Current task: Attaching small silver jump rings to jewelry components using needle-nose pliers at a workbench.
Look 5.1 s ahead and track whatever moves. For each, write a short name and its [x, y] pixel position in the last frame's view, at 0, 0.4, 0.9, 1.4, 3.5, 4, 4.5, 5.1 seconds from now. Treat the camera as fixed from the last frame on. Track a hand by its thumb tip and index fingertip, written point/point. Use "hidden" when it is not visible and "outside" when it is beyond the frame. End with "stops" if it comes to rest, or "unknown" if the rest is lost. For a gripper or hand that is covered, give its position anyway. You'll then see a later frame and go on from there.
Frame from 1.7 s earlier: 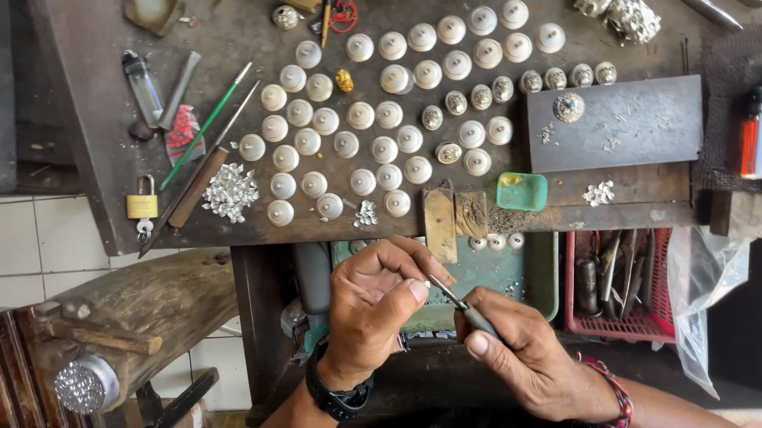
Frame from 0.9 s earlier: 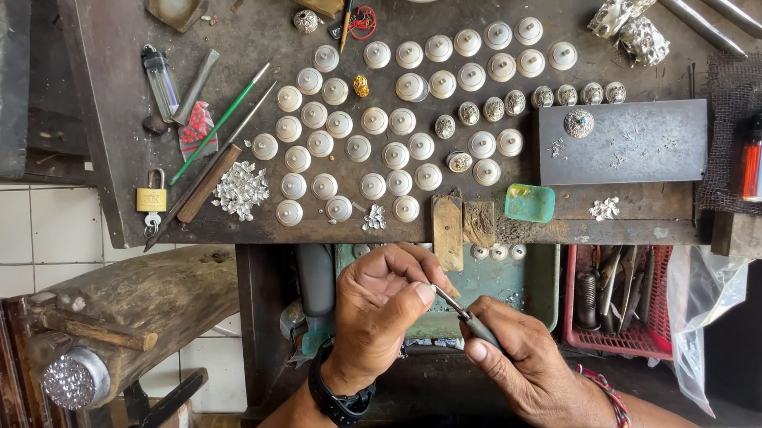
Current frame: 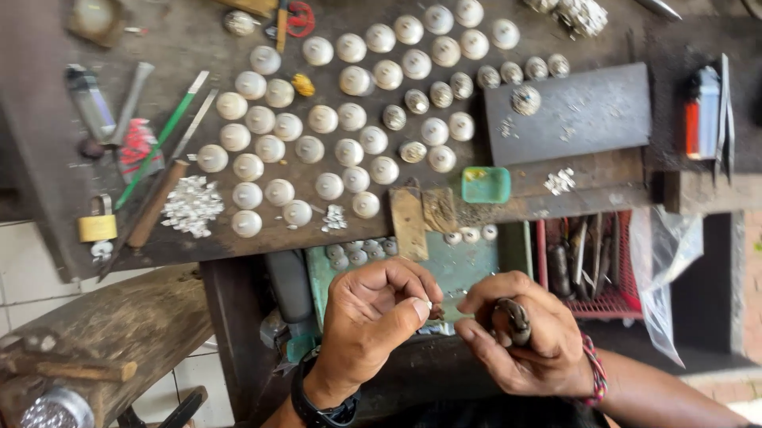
grey-handled needle-nose pliers: [514, 321] [523, 314] [531, 299] [648, 162] hidden [517, 258] [526, 254] [525, 266]
tiny silver jewelry piece: [427, 304] [457, 307] [474, 299] hidden hidden hidden hidden hidden
tiny silver jewelry piece: hidden hidden hidden hidden hidden [457, 289] [482, 288] [475, 283]
left hand: [424, 302]/[423, 311] [451, 307]/[452, 313] [462, 303]/[464, 301] [471, 300]/[469, 293] [187, 214]/[189, 199] [445, 288]/[444, 287] [469, 293]/[468, 296] [475, 285]/[471, 280]
right hand: [462, 325]/[500, 333] [467, 319]/[520, 296] [495, 296]/[526, 313] [614, 177]/[640, 203] unknown

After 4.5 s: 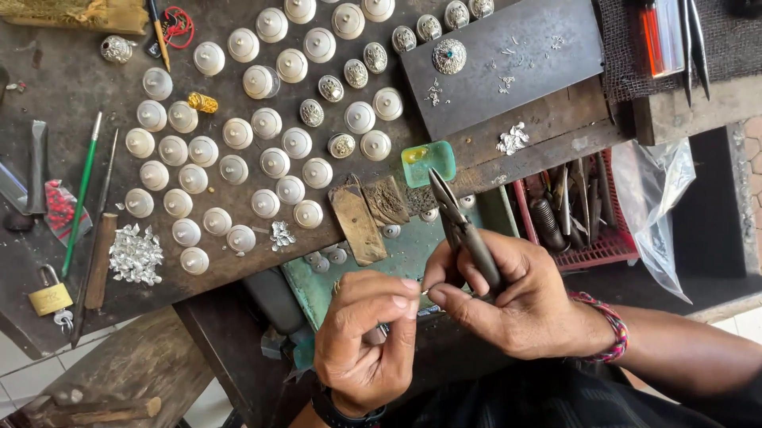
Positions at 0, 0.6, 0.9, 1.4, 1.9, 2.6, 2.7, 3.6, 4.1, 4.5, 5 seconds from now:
grey-handled needle-nose pliers: [469, 241] [472, 253] [474, 257] [442, 283] [391, 318] [394, 312] [394, 312] [442, 301] [464, 302] [463, 303] [394, 315]
tiny silver jewelry piece: [424, 291] [420, 285] [420, 286] [368, 299] [327, 299] [333, 296] [333, 296] [369, 306] [409, 305] [406, 304] [333, 295]
left hand: [409, 301]/[404, 307] [417, 289]/[414, 283] [416, 294]/[413, 291] [361, 304]/[364, 304] [312, 312]/[313, 315] [315, 307]/[320, 314] [313, 306]/[319, 313] [368, 309]/[363, 316] [404, 305]/[404, 316] [401, 303]/[406, 308] [315, 305]/[321, 307]
right hand: [432, 290]/[487, 290] [432, 280]/[472, 289] [430, 283]/[466, 289] [420, 314]/[435, 307] [386, 344]/[384, 338] [387, 339]/[394, 332] [389, 338]/[396, 331] [417, 316]/[437, 316] [423, 308]/[457, 301] [421, 309]/[457, 296] [389, 339]/[395, 345]

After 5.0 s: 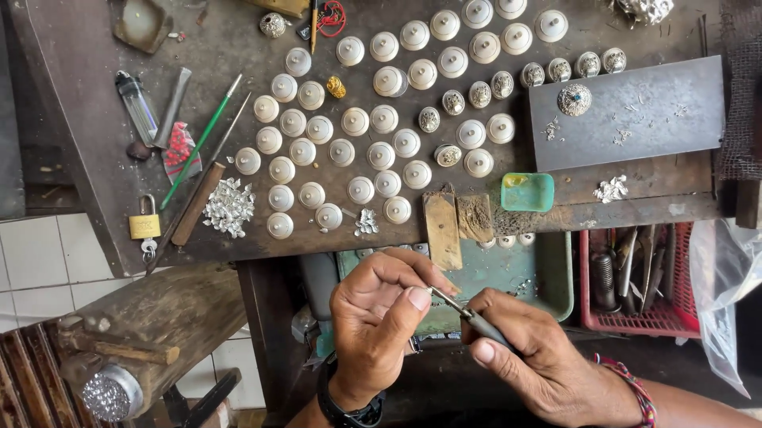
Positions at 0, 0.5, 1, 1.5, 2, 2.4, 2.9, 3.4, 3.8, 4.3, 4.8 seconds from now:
grey-handled needle-nose pliers: [480, 323] [478, 323] [481, 322] [556, 343] [562, 324] [552, 307] [481, 322] [474, 324] [474, 323] [485, 324] [564, 335]
tiny silver jewelry piece: [430, 289] [427, 289] [429, 289] [496, 321] [515, 322] [509, 319] [428, 290] [424, 288] [424, 288] [429, 292] [510, 322]
left hand: [422, 292]/[423, 296] [421, 291]/[422, 294] [421, 289]/[423, 295] [489, 319]/[488, 324] [513, 318]/[509, 319] [507, 316]/[505, 319] [424, 294]/[423, 298] [419, 294]/[416, 296] [419, 292]/[416, 297] [423, 295]/[427, 300] [506, 320]/[503, 322]
right hand: [479, 343]/[469, 353] [478, 343]/[475, 352] [480, 345]/[495, 348] [508, 332]/[569, 352] [527, 320]/[558, 338] [517, 317]/[550, 335] [486, 346]/[469, 350] [475, 346]/[464, 351] [474, 345]/[470, 350] [482, 347]/[485, 346] [523, 329]/[568, 332]

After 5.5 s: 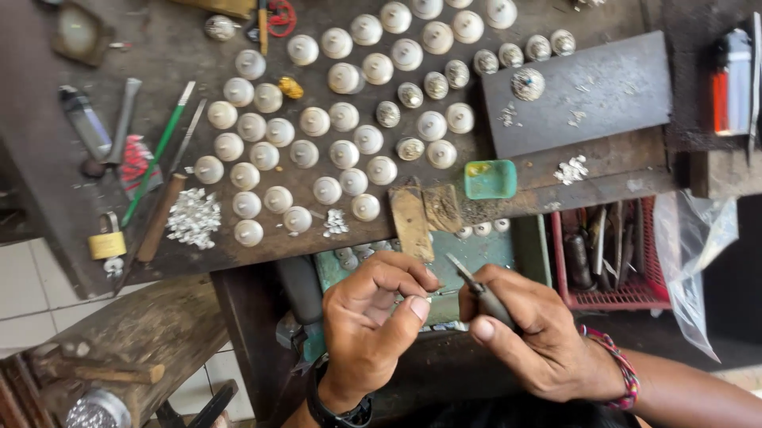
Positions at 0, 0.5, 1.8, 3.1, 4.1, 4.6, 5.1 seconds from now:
grey-handled needle-nose pliers: [488, 300] [443, 318] [532, 321] [662, 150] hidden hidden [624, 213]
tiny silver jewelry piece: [429, 298] [391, 285] [445, 312] hidden hidden hidden hidden
left hand: [423, 297]/[421, 302] [380, 291]/[382, 291] [441, 307]/[441, 316] [475, 299]/[487, 286] [158, 258]/[160, 238] [188, 234]/[188, 220] [152, 255]/[168, 249]
right hand: [478, 322]/[471, 323] [449, 341]/[434, 343] [478, 326]/[529, 304] [625, 166]/[653, 199] unknown

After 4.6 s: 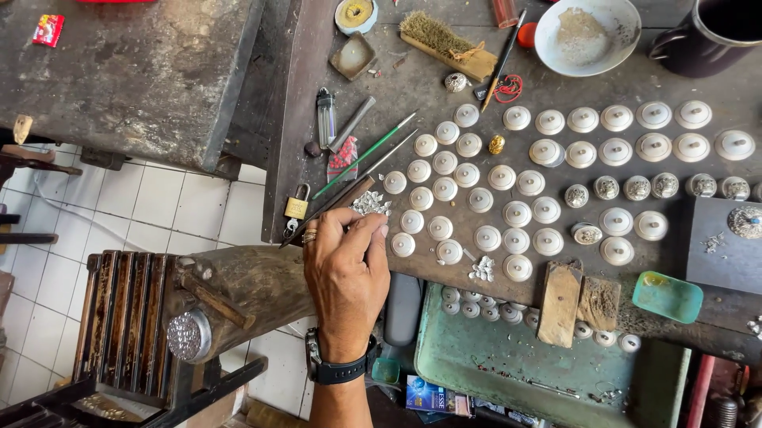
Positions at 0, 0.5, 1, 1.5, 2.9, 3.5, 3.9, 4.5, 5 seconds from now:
grey-handled needle-nose pliers: hidden outside outside outside [584, 395] [579, 395] [578, 394] [575, 396] [690, 410]
tiny silver jewelry piece: hidden hidden [616, 396] [634, 396] [539, 341] [541, 341] [542, 342] [539, 342] [596, 397]
left hand: [377, 229]/[384, 218] [374, 237]/[382, 237] [611, 401]/[604, 392] [618, 404]/[622, 395] [537, 343]/[535, 346] [539, 343]/[534, 346] [539, 342]/[538, 348] [538, 341]/[532, 348] [589, 393]/[587, 402]

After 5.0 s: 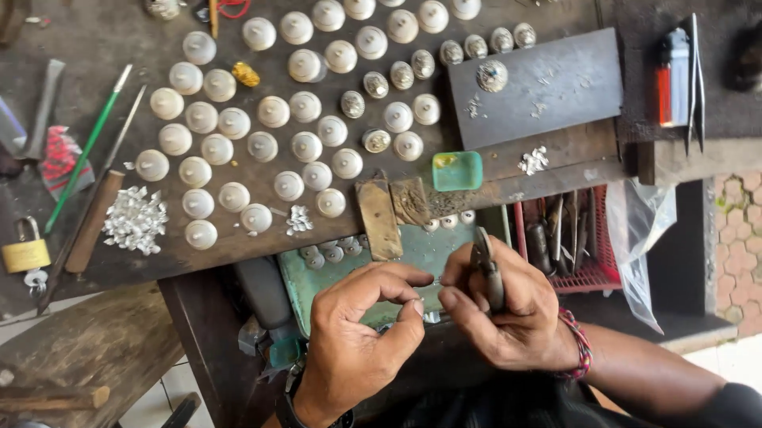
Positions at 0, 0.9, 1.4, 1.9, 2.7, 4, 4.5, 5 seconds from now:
grey-handled needle-nose pliers: [489, 271] [434, 299] [417, 304] [418, 302] [421, 303] [485, 288] [459, 293] [416, 313]
tiny silver jewelry piece: [421, 300] [375, 290] [353, 281] [356, 280] [358, 279] [443, 295] [389, 287] [360, 283]
left hand: [415, 298]/[415, 308] [373, 292]/[370, 298] [345, 282]/[339, 293] [345, 283]/[340, 292] [348, 282]/[342, 291] [437, 294]/[435, 295] [387, 293]/[385, 296] [354, 294]/[353, 295]
right hand: [446, 290]/[484, 303] [427, 321]/[441, 327] [417, 327]/[418, 336] [415, 327]/[429, 332] [419, 325]/[447, 329] [455, 294]/[495, 311] [446, 322]/[456, 325] [418, 340]/[413, 342]

